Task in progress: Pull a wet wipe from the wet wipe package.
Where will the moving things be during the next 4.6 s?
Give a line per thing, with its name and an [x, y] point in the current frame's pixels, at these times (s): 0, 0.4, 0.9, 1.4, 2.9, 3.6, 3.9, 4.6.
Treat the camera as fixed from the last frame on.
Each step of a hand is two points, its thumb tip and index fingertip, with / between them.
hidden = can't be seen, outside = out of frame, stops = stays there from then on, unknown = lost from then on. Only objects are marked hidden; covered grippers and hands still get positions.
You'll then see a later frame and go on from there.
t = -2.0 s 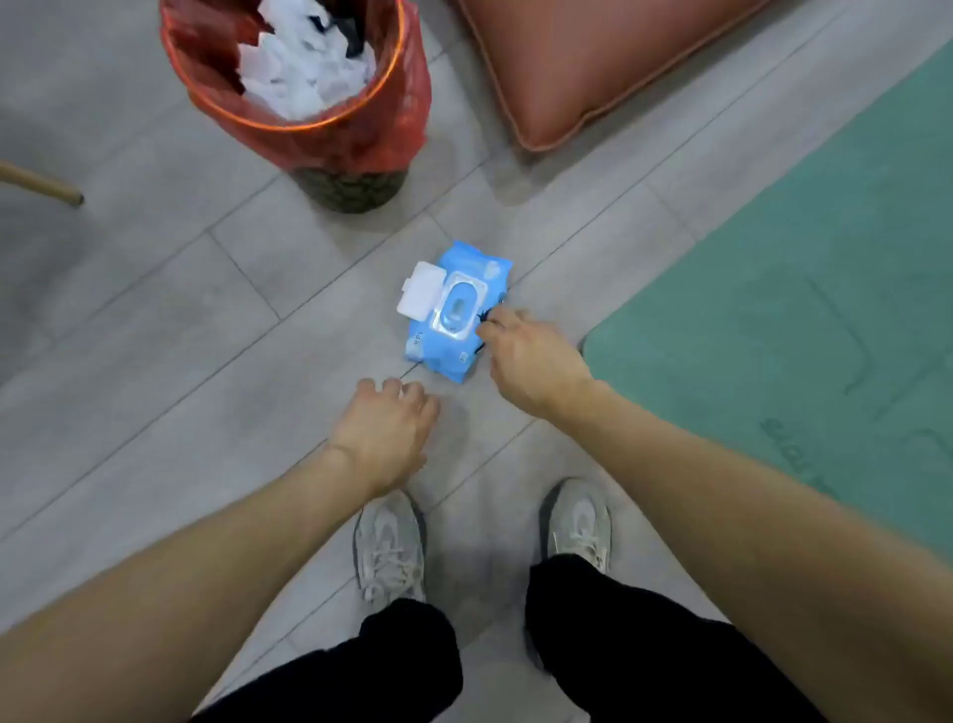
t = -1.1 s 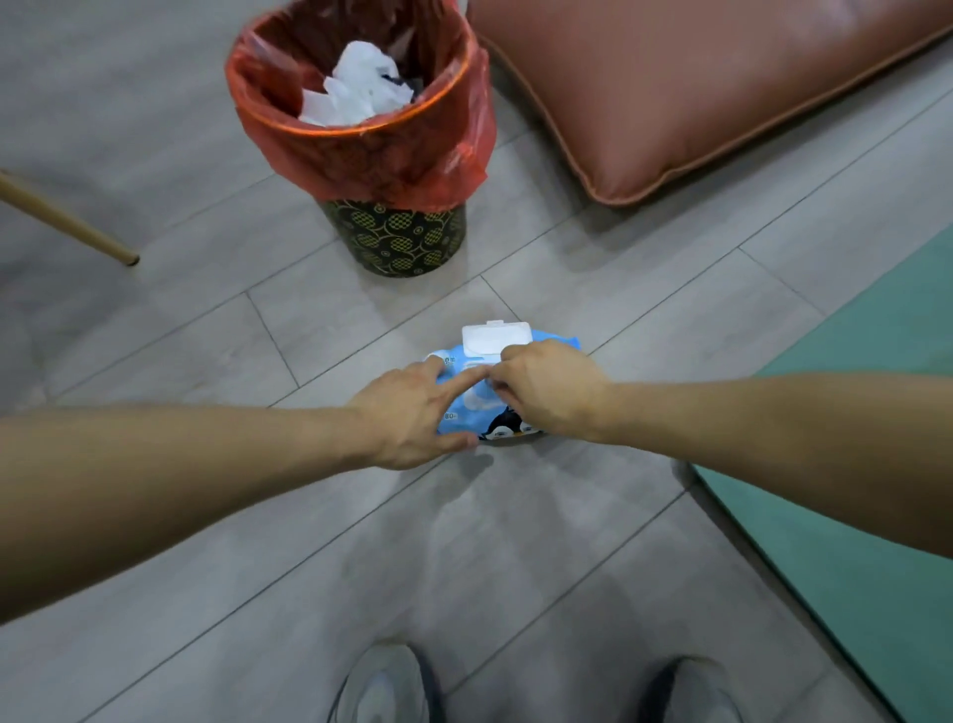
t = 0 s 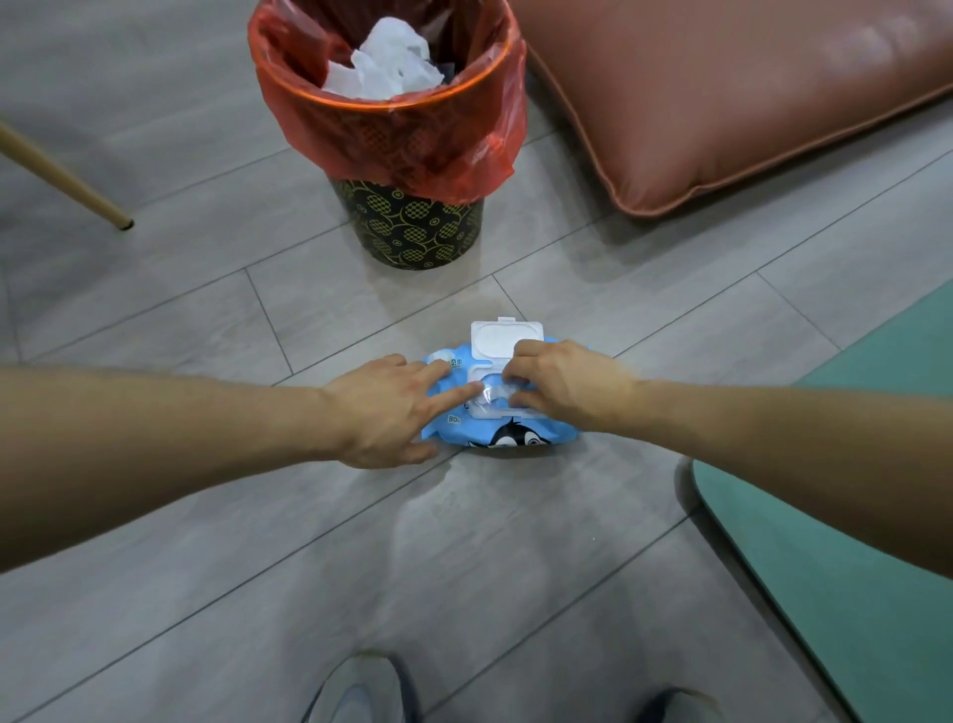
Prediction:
blue wet wipe package: [500, 397] [500, 396] [502, 396] [521, 397] [511, 396] stops
white wet wipe: hidden hidden [500, 390] [565, 320] [524, 382] [509, 355] [472, 253] [554, 342]
left hand: [452, 440]/[485, 370] [461, 439]/[486, 372] [464, 445]/[485, 378] [482, 412]/[475, 374] [497, 359]/[485, 359] [497, 332]/[493, 342] [457, 193]/[454, 201] [577, 317]/[586, 298]
right hand: [513, 394]/[522, 390] [521, 394]/[533, 394] [515, 386]/[524, 394] [592, 305]/[591, 305] [553, 400]/[539, 399] [559, 409]/[532, 399] [575, 348]/[550, 335] [605, 333]/[606, 324]

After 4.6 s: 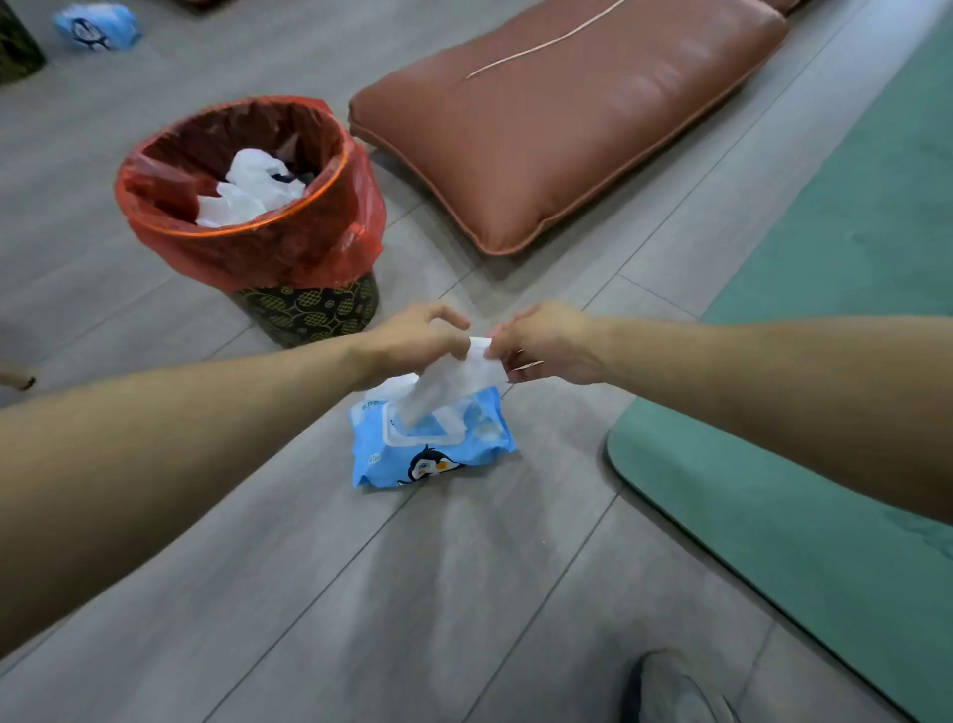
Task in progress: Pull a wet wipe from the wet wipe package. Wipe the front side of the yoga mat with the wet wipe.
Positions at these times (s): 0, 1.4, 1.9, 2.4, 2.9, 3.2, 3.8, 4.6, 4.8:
white wet wipe: [453, 379] outside outside outside outside outside outside outside outside
left hand: [464, 352]/[471, 334] outside outside outside outside outside outside outside outside
right hand: [492, 359]/[490, 351] outside outside outside outside outside outside outside outside

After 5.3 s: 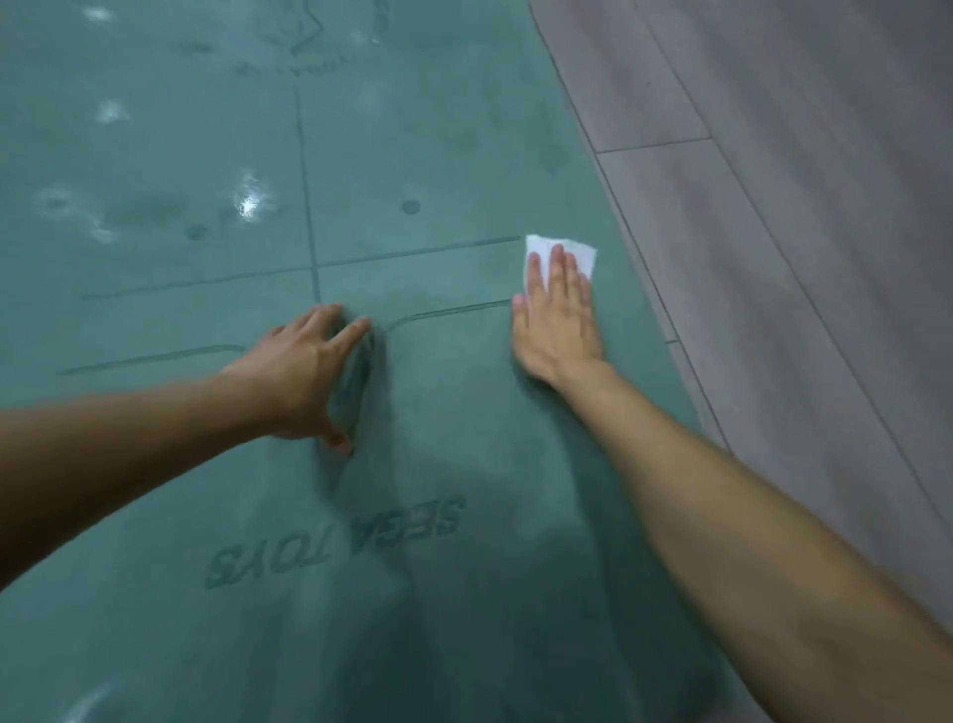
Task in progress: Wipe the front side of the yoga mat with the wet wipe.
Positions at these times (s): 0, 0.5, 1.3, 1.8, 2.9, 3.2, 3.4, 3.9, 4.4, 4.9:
white wet wipe: [558, 264] [519, 236] [392, 211] [344, 233] [332, 433] [550, 321] [514, 361] [635, 310] [687, 463] [714, 459]
left hand: [361, 463]/[369, 306] [315, 480]/[323, 314] [313, 461]/[249, 322] [312, 463]/[246, 322] [277, 494]/[284, 439] [282, 509]/[285, 442] [350, 521]/[324, 442] [466, 560]/[458, 424] [456, 569]/[456, 425] [459, 565]/[460, 419]
right hand: [520, 295]/[542, 253] [488, 271]/[509, 231] [386, 249]/[389, 204] [327, 281]/[335, 231] [336, 515]/[328, 445] [544, 364]/[550, 309] [499, 418]/[510, 359] [616, 352]/[630, 305] [662, 519]/[684, 458] [695, 515]/[711, 455]

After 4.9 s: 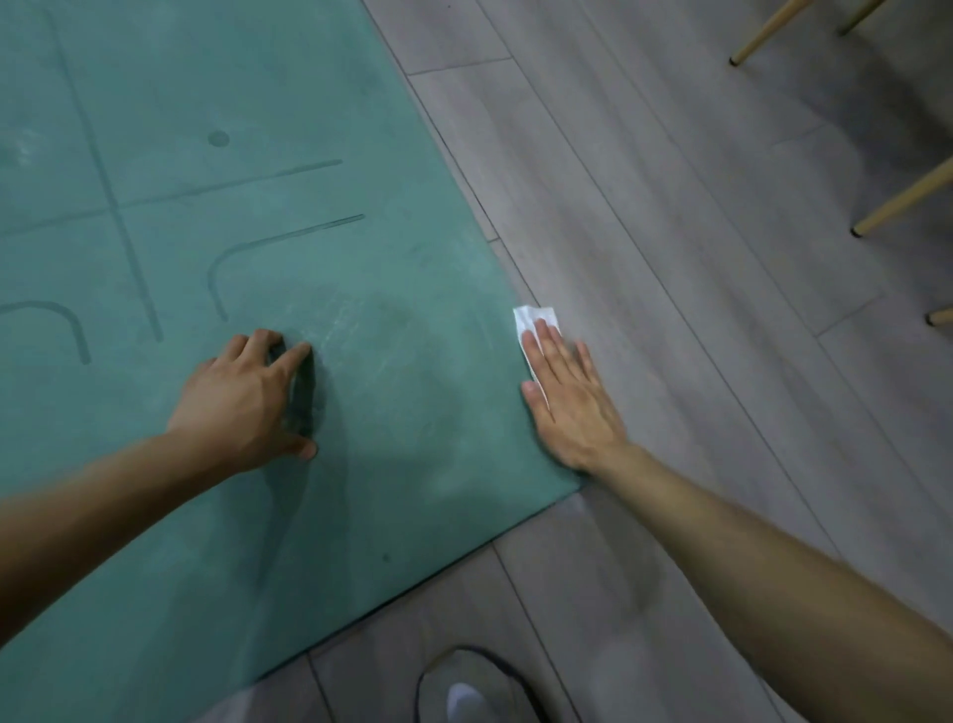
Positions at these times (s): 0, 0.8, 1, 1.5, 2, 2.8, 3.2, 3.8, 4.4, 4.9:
white wet wipe: [536, 331] [408, 483] [524, 366] [461, 325] [391, 371] [363, 351] [292, 357] [228, 297] [267, 371] [210, 586]
left hand: [329, 460]/[309, 336] [297, 531]/[301, 412] [284, 544]/[295, 420] [203, 530]/[192, 410] [196, 521]/[188, 403] [141, 599]/[123, 476] [95, 670]/[56, 546] [5, 677]/outside [30, 655]/[12, 447] [136, 674]/[90, 462]
right hand: [528, 379]/[535, 329] [417, 564]/[398, 503] [520, 415]/[525, 361] [455, 376]/[454, 322] [399, 428]/[385, 372] [345, 416]/[346, 354] [309, 411]/[293, 356] [244, 348]/[226, 294] [290, 429]/[272, 371] [251, 653]/[215, 591]

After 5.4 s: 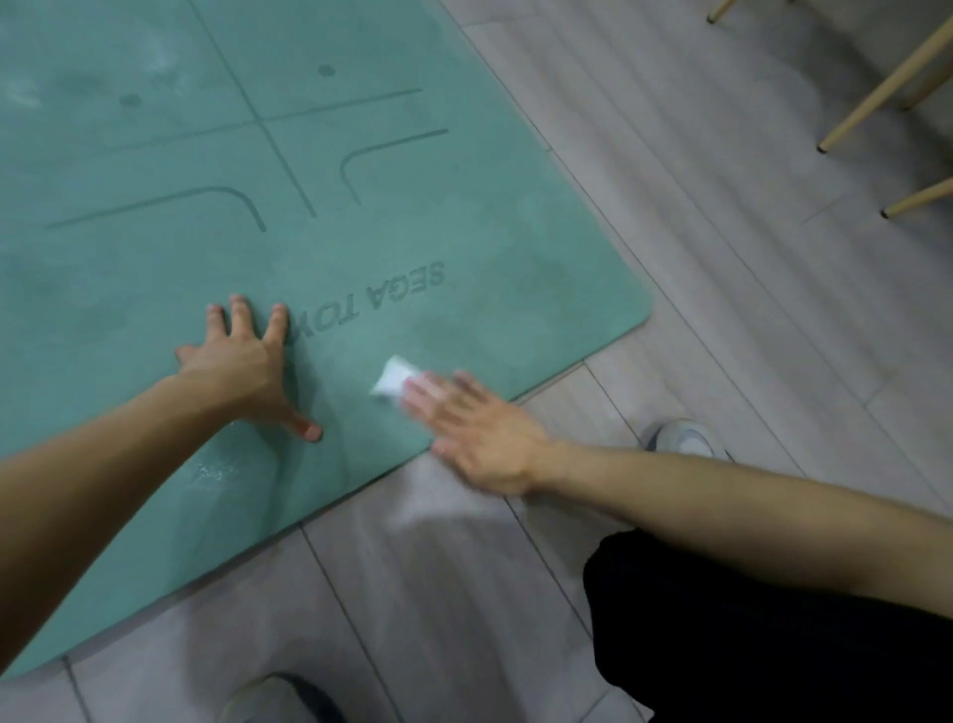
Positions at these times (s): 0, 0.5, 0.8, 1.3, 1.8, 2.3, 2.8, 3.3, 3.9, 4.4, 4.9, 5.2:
white wet wipe: [401, 382] [373, 359] [453, 270] [405, 255] [330, 195] [229, 195] [184, 163] [189, 118] [100, 258] [101, 236] [254, 202] [315, 85]
green yoga mat: [261, 224] [261, 224] [261, 224] [261, 224] [261, 224] [261, 224] [261, 224] [261, 224] [261, 224] [256, 128] [321, 119] [292, 139]
left hand: [339, 442]/[284, 299] [304, 450]/[282, 304] [274, 456]/[268, 329] [176, 421]/[122, 348] [138, 410]/[64, 331] [152, 329]/[52, 209] [162, 311]/[89, 197] [158, 315]/[88, 193] [77, 337]/[21, 279] outside [131, 370]/[62, 323] [114, 368]/[55, 265]
right hand: [436, 435]/[411, 384] [410, 406]/[379, 364] [444, 321]/[449, 277] [409, 294]/[410, 255] [344, 233]/[338, 195] [273, 242]/[236, 200] [235, 198]/[191, 169] [231, 156]/[200, 126] [168, 284]/[120, 266] [153, 267]/[121, 239] [278, 225]/[264, 198] [310, 123]/[318, 95]

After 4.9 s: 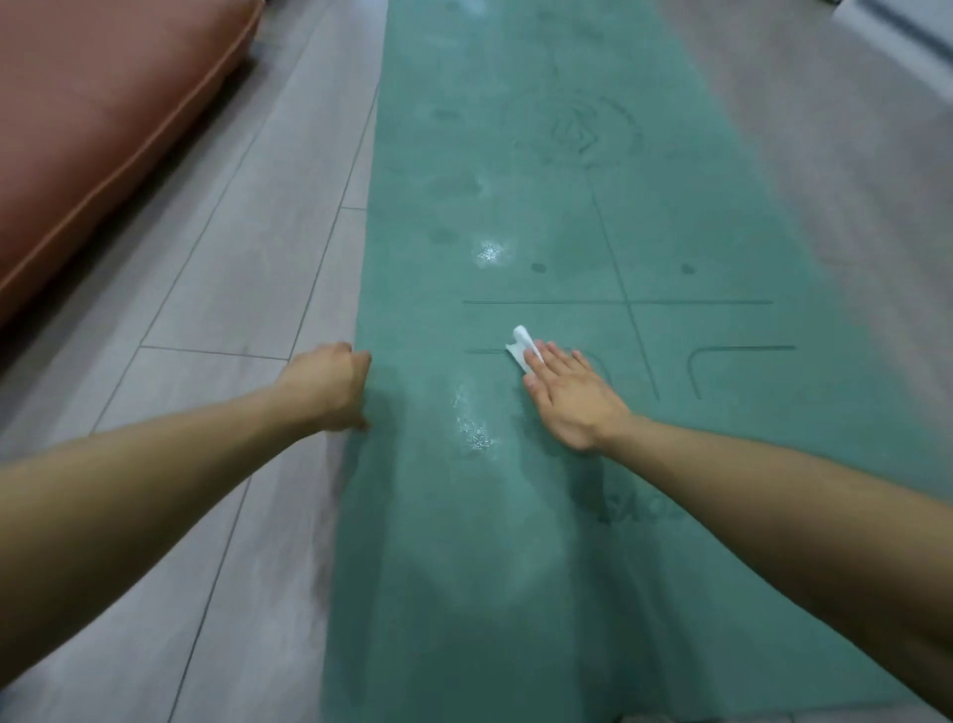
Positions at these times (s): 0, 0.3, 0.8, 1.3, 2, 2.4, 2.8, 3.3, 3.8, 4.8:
white wet wipe: [523, 347] [619, 277] [568, 278] [521, 274] [348, 359] [329, 362] [334, 362] [408, 318] [435, 346] [447, 292]
green yoga mat: [610, 306] [574, 313] stops
left hand: [371, 432]/[355, 376] [361, 422]/[374, 332] [373, 424]/[382, 331] [374, 413]/[341, 337] [368, 442]/[310, 341] [368, 440]/[300, 335] [366, 442]/[300, 348] [368, 441]/[316, 346] [369, 446]/[325, 349] [368, 479]/[324, 360]
right hand: [531, 374]/[531, 345] [599, 303]/[616, 281] [556, 312]/[563, 281] [514, 308]/[518, 279] [388, 395]/[353, 367] [363, 396]/[327, 371] [365, 399]/[332, 373] [433, 311]/[429, 294] [434, 391]/[421, 342] [432, 327]/[448, 289]

